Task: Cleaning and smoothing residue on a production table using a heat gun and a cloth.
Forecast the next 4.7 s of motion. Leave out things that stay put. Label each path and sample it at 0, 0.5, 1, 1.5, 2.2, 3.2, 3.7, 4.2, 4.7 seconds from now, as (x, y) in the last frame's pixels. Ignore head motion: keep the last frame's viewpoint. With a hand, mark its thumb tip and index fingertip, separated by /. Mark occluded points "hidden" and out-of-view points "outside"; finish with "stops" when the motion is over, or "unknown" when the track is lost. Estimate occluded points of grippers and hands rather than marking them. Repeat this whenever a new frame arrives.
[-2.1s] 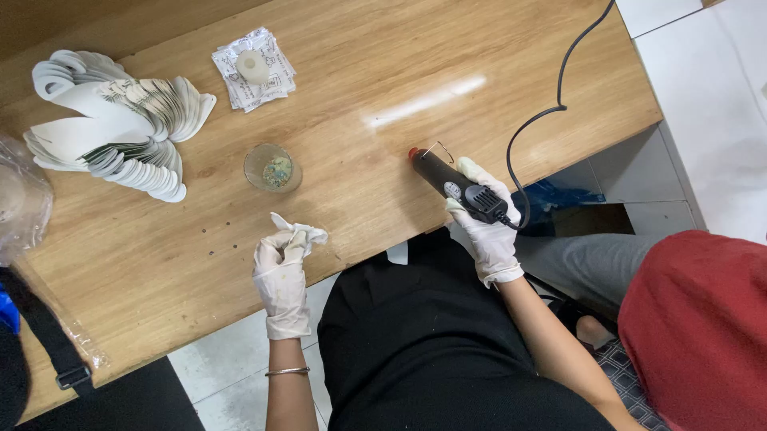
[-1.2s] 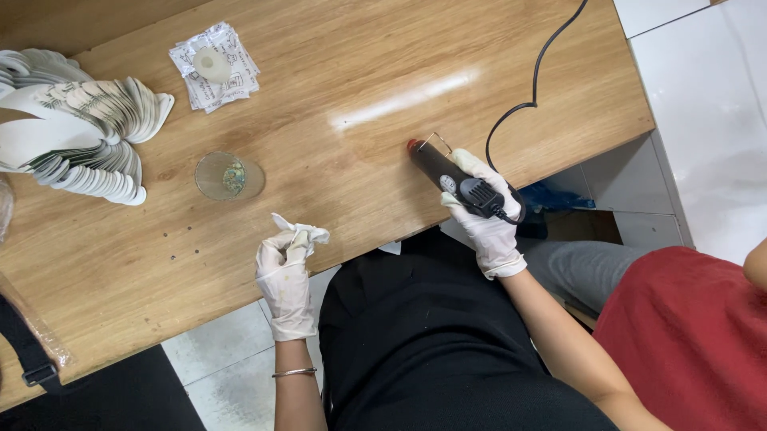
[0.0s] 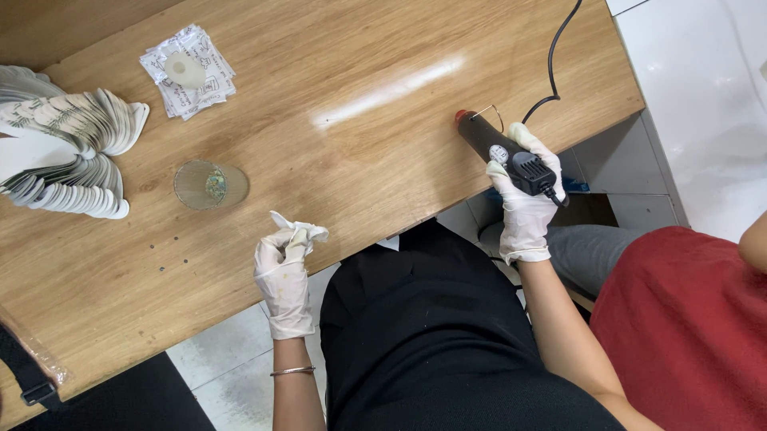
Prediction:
black heat gun with red nozzle: (507, 153) (481, 163) (446, 175) (418, 187) (468, 172) (459, 157) (421, 175) (388, 184) (387, 189)
crumpled white cloth: (301, 231) (299, 236) (291, 243) (289, 245) (301, 241) (298, 247) (290, 253) stops
left hand: (301, 233)/(301, 241) (298, 237)/(299, 247) (289, 245)/(290, 253) (287, 247)/(288, 257) (299, 244)/(298, 253) (295, 248)/(296, 257) (288, 254)/(289, 263) stops
right hand: (487, 165)/(522, 133) (462, 174)/(491, 139) (431, 192)/(453, 155) (408, 209)/(422, 168) (452, 187)/(479, 151) (442, 173)/(467, 135) (409, 196)/(426, 157) (382, 212)/(395, 171) (381, 218)/(387, 174)

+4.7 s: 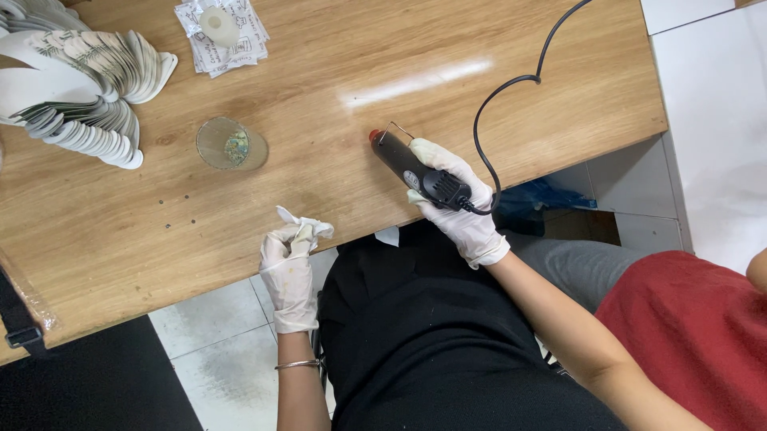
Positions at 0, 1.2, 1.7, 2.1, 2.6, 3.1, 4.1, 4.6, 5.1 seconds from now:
black heat gun with red nozzle: (421, 170) (471, 167) (502, 166) (528, 157) (570, 140) (600, 122) (545, 141) (465, 164) (443, 181)
crumpled white cloth: (308, 226) (316, 223) (332, 215) (350, 174) (427, 108) (446, 96) (427, 154) (306, 241) (308, 239)
left hand: (306, 229)/(305, 236) (315, 223)/(315, 233) (331, 215)/(327, 226) (350, 174)/(346, 181) (417, 90)/(418, 91) (437, 86)/(441, 91) (427, 147)/(422, 152) (303, 236)/(309, 245) (305, 232)/(308, 237)
right hand: (410, 199)/(424, 155) (454, 185)/(481, 148) (483, 183)/(515, 147) (510, 174)/(542, 137) (551, 159)/(582, 119) (582, 135)/(619, 104) (527, 156)/(561, 121) (451, 182)/(477, 143) (432, 202)/(453, 162)

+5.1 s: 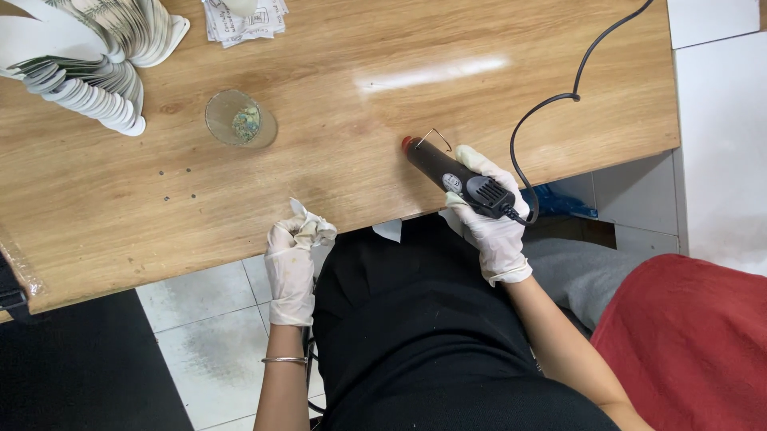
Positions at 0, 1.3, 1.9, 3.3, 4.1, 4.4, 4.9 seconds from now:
black heat gun with red nozzle: (459, 177) (475, 183) (500, 178) (558, 174) (475, 178) (465, 182) (464, 183)
crumpled white cloth: (314, 225) (322, 222) (326, 220) (337, 218) (325, 222) stops
left hand: (312, 218)/(314, 223) (320, 215)/(321, 222) (323, 214)/(323, 222) (332, 213)/(331, 222) (322, 216)/(322, 221) stops
right hand: (446, 198)/(471, 158) (458, 202)/(487, 164) (481, 194)/(514, 159) (538, 180)/(580, 156) (458, 197)/(488, 159) (450, 204)/(477, 166) (448, 205)/(472, 164)

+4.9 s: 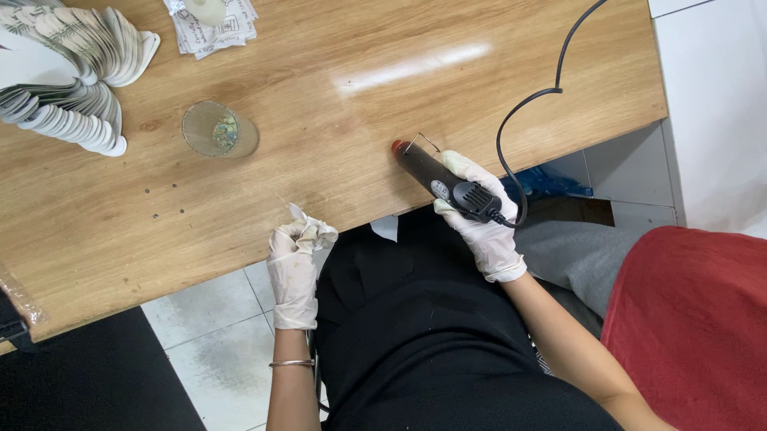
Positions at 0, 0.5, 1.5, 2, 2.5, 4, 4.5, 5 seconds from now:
black heat gun with red nozzle: (447, 182) (447, 180) (452, 183) (456, 183) (488, 172) (583, 124) (617, 120) (604, 122)
crumpled white cloth: (313, 230) (313, 229) (315, 225) (329, 217) (346, 199) (426, 114) (498, 64) (487, 120)
left hand: (312, 223)/(313, 231) (312, 223)/(312, 234) (316, 220)/(316, 232) (328, 215)/(324, 220) (347, 200)/(344, 199) (423, 117)/(424, 118) (494, 63)/(487, 67) (483, 118)/(480, 123)
right hand: (433, 205)/(453, 162) (437, 205)/(461, 167) (440, 206)/(461, 160) (444, 207)/(464, 163) (473, 193)/(501, 153) (568, 143)/(597, 106) (602, 136)/(633, 106) (588, 139)/(616, 105)

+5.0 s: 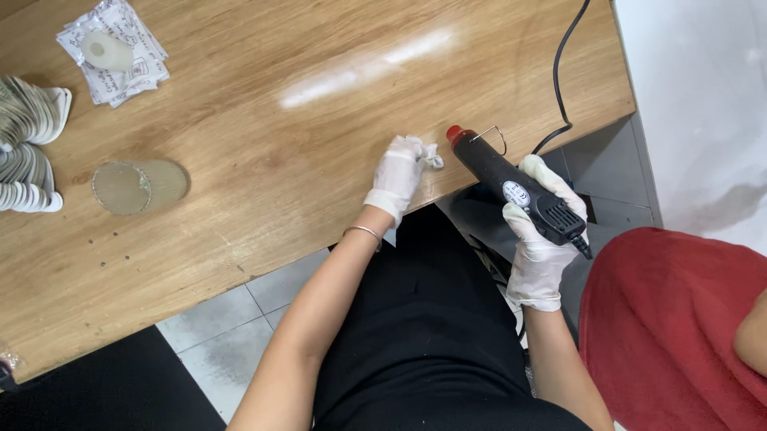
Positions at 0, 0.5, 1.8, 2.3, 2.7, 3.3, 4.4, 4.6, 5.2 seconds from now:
black heat gun with red nozzle: (518, 186) (521, 192) (481, 190) (464, 190) (444, 194) (421, 200) (380, 215) (376, 218) (399, 217)
crumpled white cloth: (429, 154) (446, 132) (237, 295) (238, 295) (242, 295) (241, 295) (237, 302) (240, 299) (242, 297)
left hand: (426, 152)/(422, 158) (445, 133)/(444, 138) (240, 293)/(241, 288) (242, 292)/(241, 289) (245, 290)/(243, 289) (241, 292)/(239, 291) (239, 297)/(235, 303) stops
right hand: (499, 208)/(533, 164) (505, 209)/(540, 173) (490, 183)/(512, 164) (474, 181)/(493, 162) (454, 188)/(473, 168) (426, 191)/(444, 171) (381, 209)/(399, 182) (377, 212)/(395, 185) (401, 212)/(419, 188)

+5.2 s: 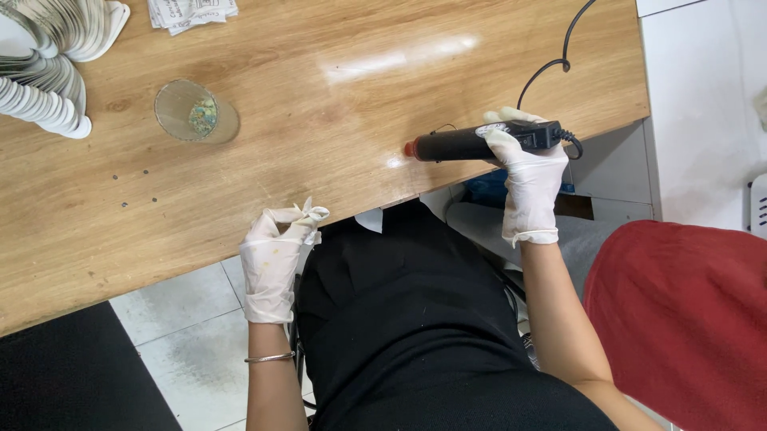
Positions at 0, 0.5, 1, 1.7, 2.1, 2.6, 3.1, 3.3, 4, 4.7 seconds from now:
black heat gun with red nozzle: (484, 141) (519, 134) (545, 128) (567, 123) (587, 115) (584, 102) (539, 112) (523, 111) (482, 121) (477, 133)
crumpled white cloth: (310, 218) (314, 218) (314, 217) (319, 215) (332, 212) (368, 196) (389, 169) (395, 171) (355, 210) (341, 222)
left hand: (314, 215)/(306, 221) (314, 216)/(309, 219) (316, 214)/(311, 220) (321, 213)/(316, 219) (334, 212)/(330, 214) (370, 192)/(363, 195) (384, 170)/(385, 165) (391, 171)/(393, 171) (354, 209)/(350, 211) (340, 222)/(336, 224)
right hand: (490, 132)/(507, 112) (528, 123)/(547, 105) (558, 119)/(576, 103) (581, 113)/(597, 99) (603, 106)/(624, 91) (596, 92)/(618, 74) (543, 111)/(562, 79) (524, 116)/(540, 78) (483, 120)/(498, 86) (479, 131)/(496, 100)

